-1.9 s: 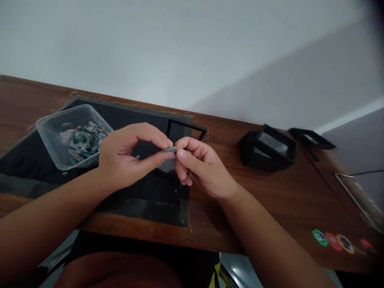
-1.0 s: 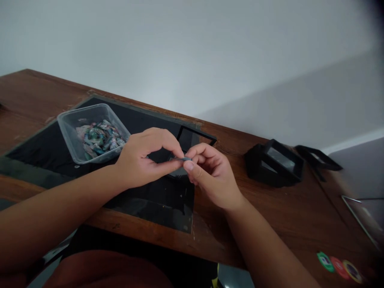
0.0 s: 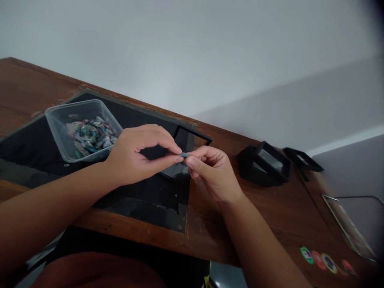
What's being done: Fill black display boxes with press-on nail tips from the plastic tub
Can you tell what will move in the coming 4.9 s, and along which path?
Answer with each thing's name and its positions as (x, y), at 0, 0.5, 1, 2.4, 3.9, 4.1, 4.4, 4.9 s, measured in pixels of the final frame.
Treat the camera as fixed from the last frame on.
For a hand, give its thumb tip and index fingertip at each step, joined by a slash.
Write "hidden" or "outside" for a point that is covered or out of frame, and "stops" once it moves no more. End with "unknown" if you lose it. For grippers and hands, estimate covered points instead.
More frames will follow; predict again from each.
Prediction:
gray-blue nail tip: (184, 154) (184, 155) (183, 156) (184, 163) (181, 157) (181, 159) (179, 153) (187, 166)
left hand: (182, 157)/(181, 157) (182, 156)/(181, 156) (181, 153)/(179, 156) (176, 150)/(177, 151) (176, 149)/(177, 159) (177, 150)/(177, 159) (176, 147)/(173, 151) (167, 148)/(165, 143)
right hand: (183, 159)/(187, 161) (182, 162)/(180, 162) (179, 163)/(182, 164) (184, 168)/(187, 171) (179, 161)/(181, 151) (179, 161)/(177, 154) (182, 154)/(179, 151) (192, 167)/(190, 171)

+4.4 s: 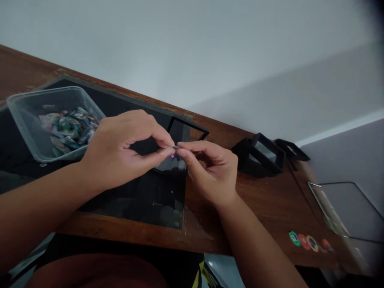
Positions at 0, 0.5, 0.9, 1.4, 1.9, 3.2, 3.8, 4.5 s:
gray-blue nail tip: (176, 148) (183, 161) (180, 162) (183, 160) stops
silver glitter nail tip: hidden (158, 164) (158, 164) (158, 164) (158, 164) (158, 164) (176, 165) (184, 157)
left hand: (172, 141)/(168, 146) (162, 142)/(159, 137) (156, 150)/(151, 151) (153, 144)/(157, 148) (156, 144)/(163, 146) (161, 152)/(163, 155) (174, 155)/(177, 165) (178, 158)/(183, 171)
right hand: (179, 149)/(175, 146) (188, 162)/(186, 166) (182, 167)/(182, 171) (181, 166)/(182, 157) (184, 166)/(183, 158) (191, 159)/(183, 154) (171, 172)/(178, 168) (169, 180)/(172, 161)

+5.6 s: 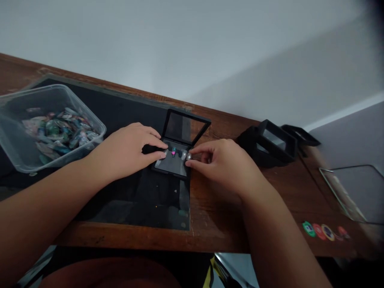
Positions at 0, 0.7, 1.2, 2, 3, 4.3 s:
left hand: (165, 153)/(166, 148) (167, 153)/(167, 148) (166, 149)/(164, 141) (166, 136)/(166, 122) (167, 135)/(166, 122) unknown
right hand: (187, 163)/(187, 158) (180, 163)/(188, 147) (191, 131)/(205, 141) (189, 160)/(191, 149) (173, 187)/(176, 171) (175, 207)/(178, 188)

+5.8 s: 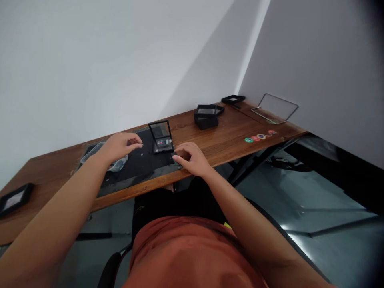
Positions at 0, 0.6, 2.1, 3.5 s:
left hand: (143, 145)/(140, 144) (154, 144)/(151, 140) (160, 149)/(157, 142) (161, 150)/(158, 144)

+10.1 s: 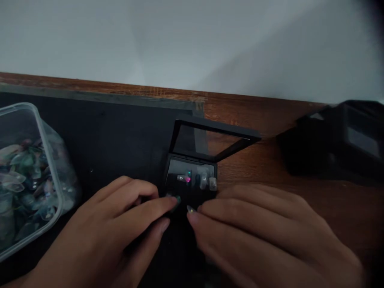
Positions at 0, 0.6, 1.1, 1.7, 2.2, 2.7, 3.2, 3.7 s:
green patterned nail tip: (177, 200) (172, 196) (173, 195) (169, 198) (170, 198) (175, 206) (177, 209) (179, 209)
dark glossy nail tip: (191, 210) (187, 197) (188, 197) (185, 200) (184, 200) (186, 204) (188, 200) (181, 198)
left hand: (154, 211)/(175, 199) (161, 219)/(178, 204) (163, 220)/(180, 203) (163, 221)/(178, 188) (163, 215)/(177, 188) (156, 207)/(177, 200) (161, 206)/(174, 203) (165, 207)/(171, 204)
right hand: (199, 203)/(192, 227) (190, 206)/(191, 209) (192, 190)/(187, 177) (191, 191)/(179, 179) (190, 192)/(180, 182) (192, 195)/(183, 183) (192, 193)/(185, 180) (193, 200)/(186, 194)

